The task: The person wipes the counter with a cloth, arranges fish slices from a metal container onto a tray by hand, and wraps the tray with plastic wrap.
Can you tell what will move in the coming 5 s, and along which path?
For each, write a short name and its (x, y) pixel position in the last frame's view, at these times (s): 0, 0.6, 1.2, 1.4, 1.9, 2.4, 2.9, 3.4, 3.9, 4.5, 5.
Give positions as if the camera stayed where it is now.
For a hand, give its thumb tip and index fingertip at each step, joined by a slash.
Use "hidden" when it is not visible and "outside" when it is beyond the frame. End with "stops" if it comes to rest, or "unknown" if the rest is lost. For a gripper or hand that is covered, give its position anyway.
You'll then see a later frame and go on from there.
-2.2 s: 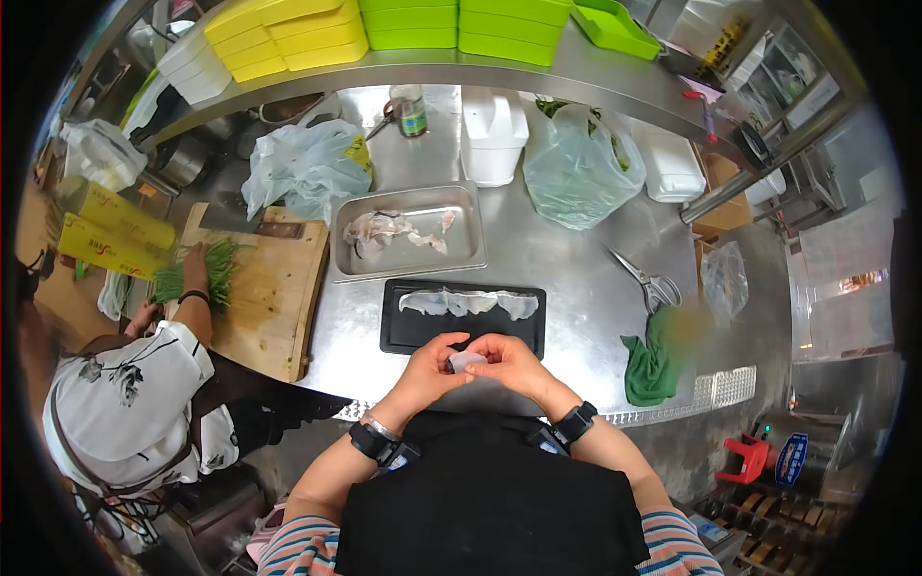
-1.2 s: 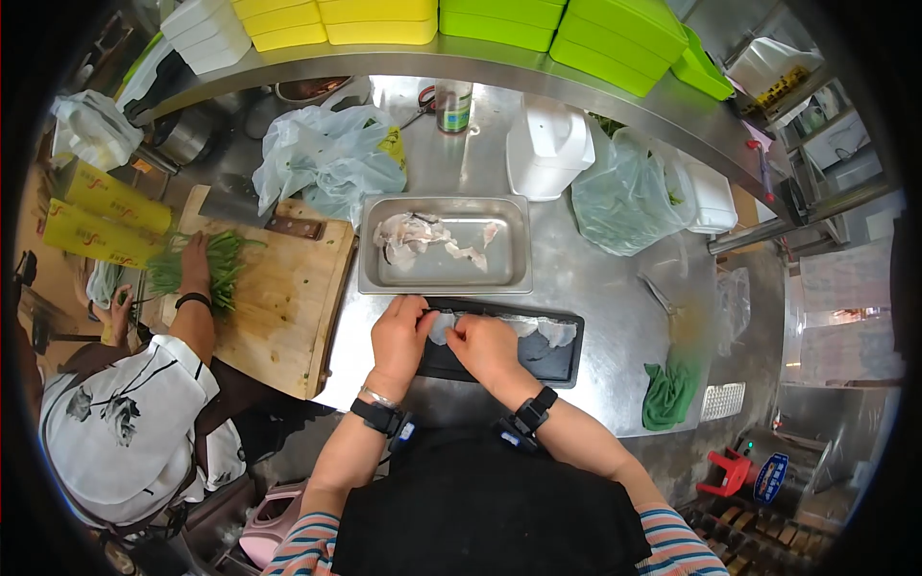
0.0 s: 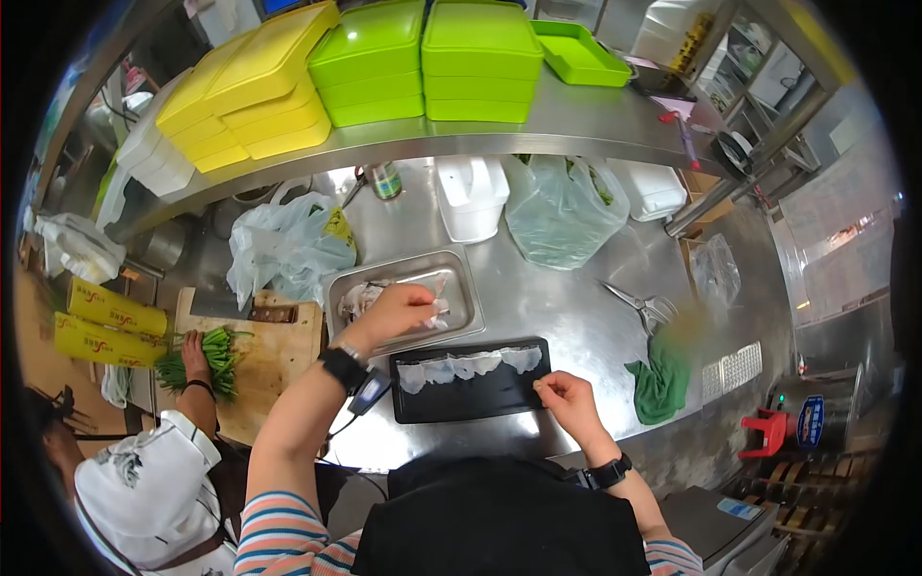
long pale fish slice: (436, 310) (495, 398) (491, 395) (489, 401) (512, 380) (510, 365) stops
pale fish slice: hidden hidden hidden hidden hidden hidden hidden hidden (378, 306) (481, 389) (501, 396)
left hand: (436, 307)/(434, 312) (492, 394)/(494, 384) (484, 388)/(489, 382) (480, 393)/(480, 390) (495, 387)/(493, 384) (490, 363)/(487, 361) (482, 362)/(478, 354) (363, 303)/(363, 292) (376, 309)/(380, 290) (472, 376)/(479, 360) (502, 388)/(508, 381)
right hand: (536, 383)/(536, 385) (503, 388)/(498, 371) (506, 401)/(503, 392) (513, 406)/(513, 402) (536, 380)/(536, 377) (537, 360)/(541, 357) (545, 351)/(546, 346) (565, 369)/(564, 368) (534, 376)/(533, 372) (487, 388)/(489, 379) (512, 395)/(505, 382)

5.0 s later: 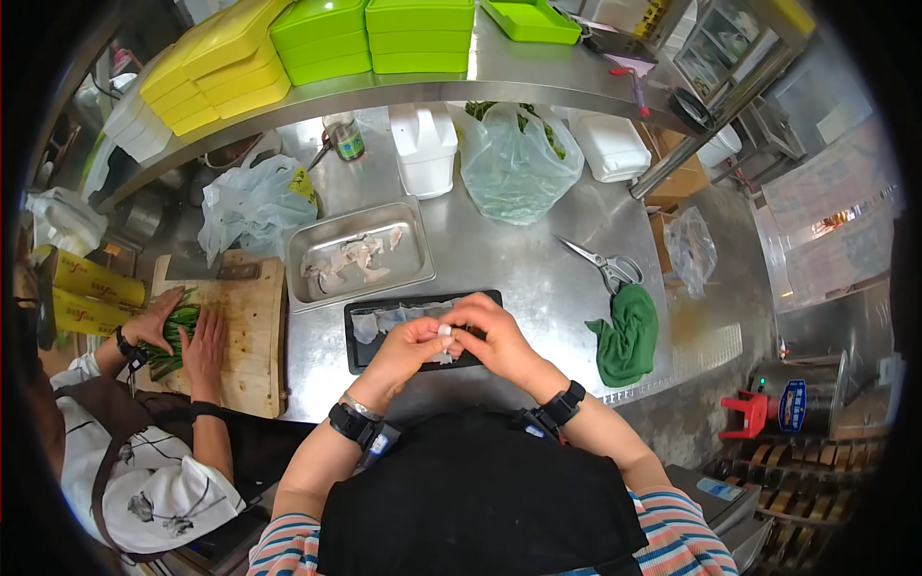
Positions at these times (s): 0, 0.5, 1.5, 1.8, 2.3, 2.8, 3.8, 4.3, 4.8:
pale fish slice: (445, 340) (449, 346) (445, 345) (473, 331) (478, 323) (469, 317) stops
thin fish slice: hidden hidden hidden hidden hidden hidden (422, 289) (440, 340) (449, 356)
left hand: (448, 333)/(456, 328) (444, 326)/(459, 322) (435, 347)/(437, 347) (457, 332)/(456, 330) (461, 320)/(451, 317) (347, 255)/(348, 253) (427, 296)/(430, 277) (433, 334)/(445, 314) (442, 356)/(443, 352)
right hand: (455, 337)/(446, 322) (463, 345)/(451, 323) (459, 347)/(466, 353) (488, 334)/(491, 344) (493, 321)/(500, 328) (512, 320)/(528, 336) (435, 298)/(429, 295) (449, 339)/(440, 324) (455, 349)/(449, 348)

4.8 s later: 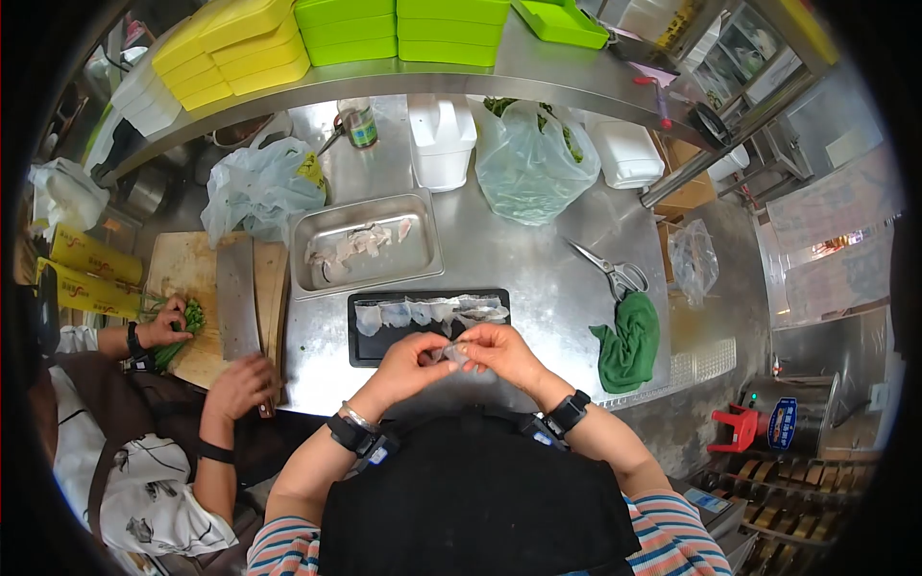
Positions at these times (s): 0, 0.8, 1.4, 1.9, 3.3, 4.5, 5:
thin fish slice: (454, 354) (447, 357) (434, 321) stops
small fish slice: hidden hidden hidden hidden hidden (339, 223) (447, 317)
left hand: (447, 354)/(447, 349) (434, 353)/(439, 354) (415, 311)/(412, 310) (415, 310)/(411, 305) (348, 224)/(352, 222) (344, 225)/(344, 224) (445, 321)/(452, 311)
right hand: (461, 347)/(455, 346) (453, 352)/(452, 346) (446, 316)/(445, 308) (450, 312)/(452, 307) (446, 316)/(448, 313) (468, 322)/(471, 317) (459, 310)/(451, 305)

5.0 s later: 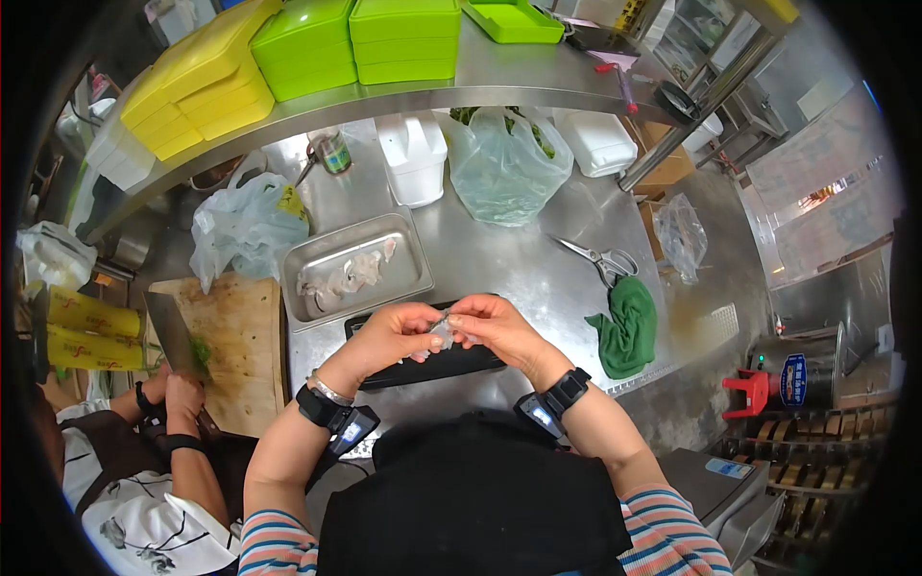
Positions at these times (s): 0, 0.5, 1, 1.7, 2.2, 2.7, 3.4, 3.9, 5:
small fish slice: (442, 331) (474, 388) (446, 378) (430, 382) (403, 349) stops
dark-edged fish slice: hidden hidden hidden hidden hidden hidden hidden (397, 314) (458, 340)
left hand: (440, 335)/(446, 324) (468, 384)/(474, 384) (441, 386)/(444, 376) (420, 386)/(418, 378) (386, 349)/(383, 346) (378, 340)/(375, 331) (334, 276)/(325, 271) (379, 309)/(394, 302) (446, 336)/(445, 334)
right hand: (452, 323)/(444, 319) (471, 390)/(466, 372) (448, 378)/(445, 369) (436, 373)/(437, 367) (417, 345)/(420, 342) (420, 334)/(422, 329) (454, 333)/(453, 324) (419, 330)/(418, 309) (470, 338)/(474, 334)

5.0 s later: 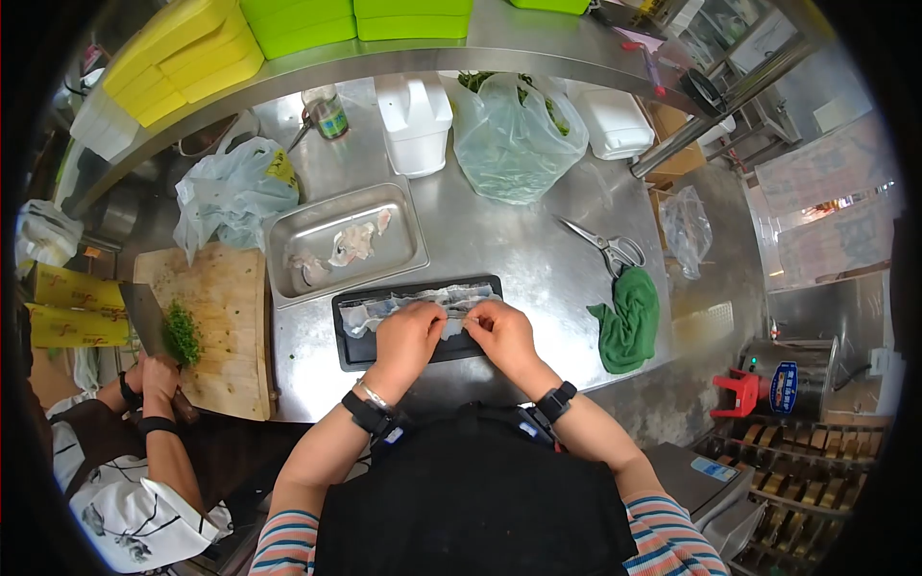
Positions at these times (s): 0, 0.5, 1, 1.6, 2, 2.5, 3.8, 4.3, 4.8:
ragged fish slice: hidden hidden hidden (340, 238) (392, 284) (444, 327) (477, 343) (476, 337) (476, 332)
left hand: (440, 320)/(439, 317) (439, 321)/(441, 309) (413, 308)/(414, 301) (337, 246)/(338, 242) (378, 267)/(382, 278) (419, 306)/(428, 308) (460, 340)/(463, 334) (454, 324)/(455, 322) (451, 323)/(452, 319)
right hand: (466, 322)/(470, 318) (472, 313)/(477, 308) (474, 312)/(481, 305) (499, 315)/(500, 310) (441, 313)/(441, 289) (454, 318)/(440, 319) (493, 340)/(492, 331) (498, 327)/(503, 323) (497, 323)/(504, 318)

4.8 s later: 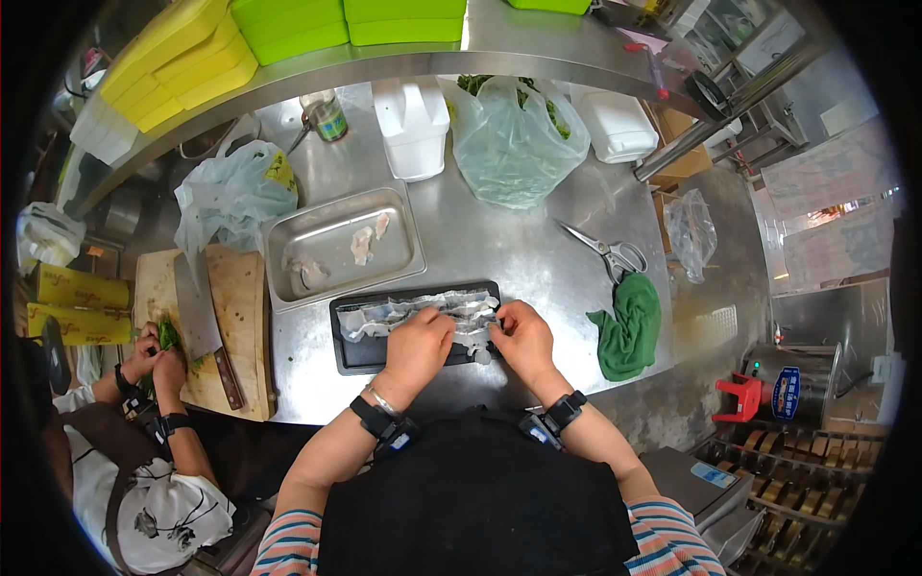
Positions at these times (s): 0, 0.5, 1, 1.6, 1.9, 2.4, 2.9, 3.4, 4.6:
wide translucent fish slice: hidden (356, 241) (358, 249) (420, 340) (411, 351) (411, 364) (407, 372) (421, 388) (391, 344)
left hand: (447, 329)/(448, 326) (408, 298)/(407, 294) (351, 246)/(348, 240) (411, 327)/(419, 316) (403, 338)/(407, 324) (414, 372)/(410, 347) (423, 376)/(411, 348) (413, 396)/(414, 391) (383, 332)/(383, 327)
right hand: (495, 329)/(502, 324) (486, 331)/(489, 323) (501, 327)/(501, 323) (438, 343)/(419, 310) (431, 341)/(418, 328) (422, 355)/(416, 347) (426, 371)/(413, 361) (435, 382)/(434, 375) (409, 369)/(410, 361)

